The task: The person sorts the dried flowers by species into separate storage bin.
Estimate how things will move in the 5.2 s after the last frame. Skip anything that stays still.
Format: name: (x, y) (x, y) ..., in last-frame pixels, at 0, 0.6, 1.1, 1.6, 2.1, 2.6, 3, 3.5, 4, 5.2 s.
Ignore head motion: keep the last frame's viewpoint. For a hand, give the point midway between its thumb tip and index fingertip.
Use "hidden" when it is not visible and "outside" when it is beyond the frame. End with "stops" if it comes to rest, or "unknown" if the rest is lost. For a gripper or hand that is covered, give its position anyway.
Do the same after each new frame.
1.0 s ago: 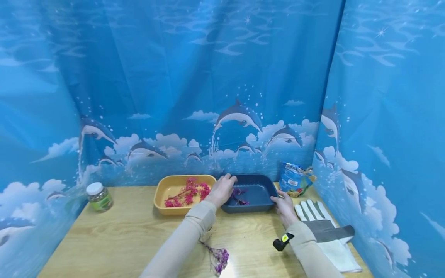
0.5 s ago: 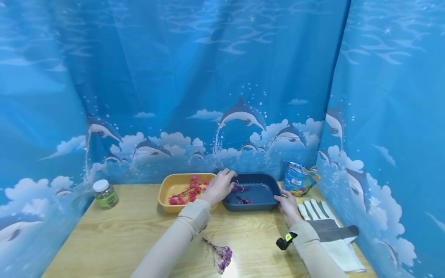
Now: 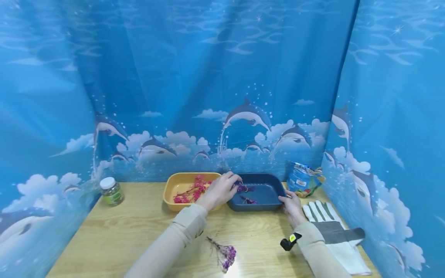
purple dried flower sprig: (227, 254) (227, 254) (227, 254) (227, 254) (227, 255) (230, 254) (235, 235) (243, 213) (248, 196) (263, 185)
left hand: (239, 185) (240, 205) (238, 220) (234, 243) (222, 253) (222, 250) (228, 234) (235, 215) (242, 197) (254, 188)

